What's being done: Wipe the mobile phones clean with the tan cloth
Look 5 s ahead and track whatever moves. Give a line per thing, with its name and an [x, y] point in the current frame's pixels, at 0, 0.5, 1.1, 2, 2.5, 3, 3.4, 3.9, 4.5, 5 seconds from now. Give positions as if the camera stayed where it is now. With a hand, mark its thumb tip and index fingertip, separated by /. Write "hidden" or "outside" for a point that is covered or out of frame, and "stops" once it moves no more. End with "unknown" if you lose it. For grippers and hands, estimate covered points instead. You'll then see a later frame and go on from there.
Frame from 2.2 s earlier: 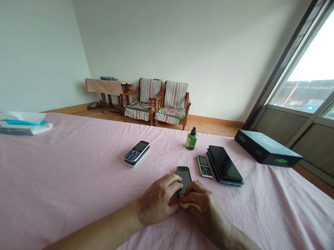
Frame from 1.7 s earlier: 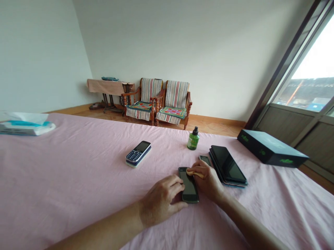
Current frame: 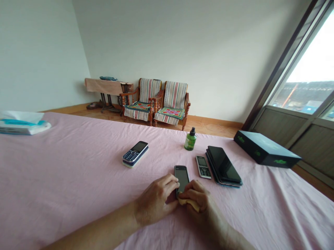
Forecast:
tan cloth: [189, 202] [189, 203] [193, 200] [195, 198] [192, 200] [191, 196] [185, 183] [183, 170] [188, 195] [183, 168]
left hand: [178, 201]/[184, 190] [179, 200]/[185, 191] [182, 203]/[185, 190] [180, 200]/[184, 189] [174, 200]/[179, 192] [179, 201]/[180, 194] [178, 201]/[179, 195] [175, 200]/[178, 193] [177, 200]/[180, 194] [174, 200]/[178, 192]
right hand: [188, 201]/[180, 206] [187, 203]/[180, 209] [192, 201]/[186, 206] [194, 193]/[191, 204] [194, 197]/[185, 201] [191, 191]/[186, 199] [186, 179]/[186, 188] [186, 167]/[184, 175] [187, 188]/[187, 201] [186, 164]/[183, 172]

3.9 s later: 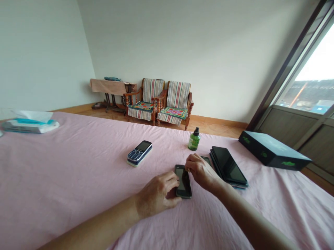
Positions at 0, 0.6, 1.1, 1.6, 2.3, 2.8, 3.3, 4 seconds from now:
tan cloth: [187, 170] [193, 195] [187, 168] [192, 195] [190, 172] [184, 170] [182, 174] [190, 204]
right hand: [190, 167]/[188, 175] [191, 188]/[191, 201] [190, 164]/[187, 172] [194, 189]/[191, 201] [192, 170]/[186, 174] [187, 168]/[182, 172] [185, 172]/[178, 178] [188, 200]/[181, 206]

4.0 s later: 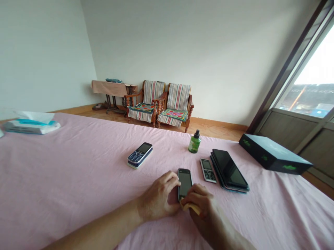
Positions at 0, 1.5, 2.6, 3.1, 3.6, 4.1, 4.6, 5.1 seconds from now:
tan cloth: [191, 207] [203, 186] [205, 183] [181, 202] [202, 184] [200, 183] [208, 179] [208, 179]
left hand: [179, 206]/[185, 190] [176, 197]/[180, 194] [176, 195]/[176, 198] [178, 194]/[175, 198] [176, 193]/[175, 196] [175, 191]/[176, 195] [173, 188]/[176, 189] [173, 187]/[175, 189]
right hand: [189, 203]/[181, 209] [199, 185]/[193, 181] [203, 180]/[196, 176] [182, 197]/[170, 197] [201, 182]/[192, 177] [198, 181]/[190, 178] [204, 175]/[200, 177] [203, 176]/[199, 173]

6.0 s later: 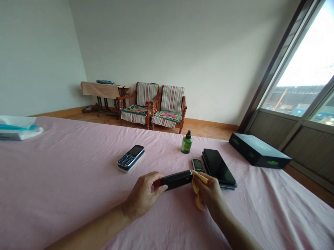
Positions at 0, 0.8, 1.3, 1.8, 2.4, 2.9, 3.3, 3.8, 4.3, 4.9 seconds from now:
black touchscreen phone: [176, 180] [177, 177] [180, 178] [181, 183] [177, 188] [179, 186] [178, 186] [179, 184] [179, 185] [173, 186]
tan cloth: [198, 187] [199, 188] [201, 189] [202, 188] [189, 190] [198, 185] [193, 186] [180, 201] [198, 184] [190, 195]
left hand: [166, 186]/[165, 188] [168, 181]/[169, 167] [164, 197]/[176, 171] [172, 195]/[177, 179] [174, 197]/[176, 195] [174, 194]/[176, 192] [174, 194]/[176, 192] [173, 194]/[175, 196] [169, 195]/[166, 199] [171, 193]/[174, 184]
right hand: [191, 172]/[189, 177] [195, 175]/[191, 173] [195, 175]/[193, 176] [195, 174]/[194, 177] [188, 188]/[179, 182] [196, 181]/[188, 177] [192, 183]/[183, 179] [181, 193]/[171, 195] [196, 181]/[190, 176] [184, 192]/[178, 182]

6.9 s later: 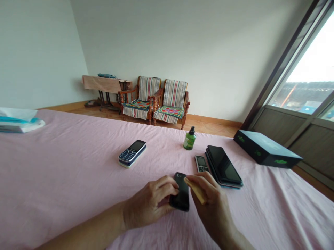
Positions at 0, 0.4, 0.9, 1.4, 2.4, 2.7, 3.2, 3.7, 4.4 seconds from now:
tan cloth: [196, 190] [187, 204] [186, 179] [186, 192] [187, 227] [190, 189] [183, 186] [184, 183] [183, 183]
left hand: [175, 204]/[181, 199] [175, 219]/[180, 204] [179, 222]/[179, 204] [179, 222]/[180, 208] [176, 219]/[182, 185] [180, 226]/[182, 189] [180, 226]/[183, 190] [181, 224]/[184, 190] [181, 223]/[185, 190]
right hand: [193, 186]/[186, 182] [189, 205]/[179, 207] [184, 177]/[181, 184] [184, 189]/[176, 193] [181, 217]/[173, 221] [189, 189]/[180, 185] [182, 183]/[176, 187] stops

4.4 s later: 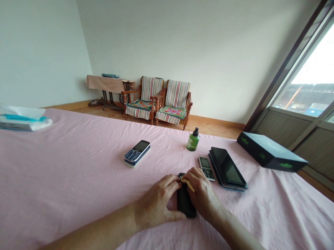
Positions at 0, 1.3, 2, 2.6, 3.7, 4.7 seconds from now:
tan cloth: [188, 183] [190, 179] [198, 201] [195, 179] [186, 182] [183, 185]
left hand: [186, 223]/[189, 191] [186, 222]/[188, 187] [186, 221]/[187, 187] [187, 221]/[188, 186] [185, 219]/[189, 188] [183, 216]/[182, 168]
right hand: [186, 181]/[181, 185] [188, 177]/[183, 181] [197, 198]/[190, 203] [191, 177]/[187, 180] [187, 179]/[179, 181] [182, 182]/[174, 186]

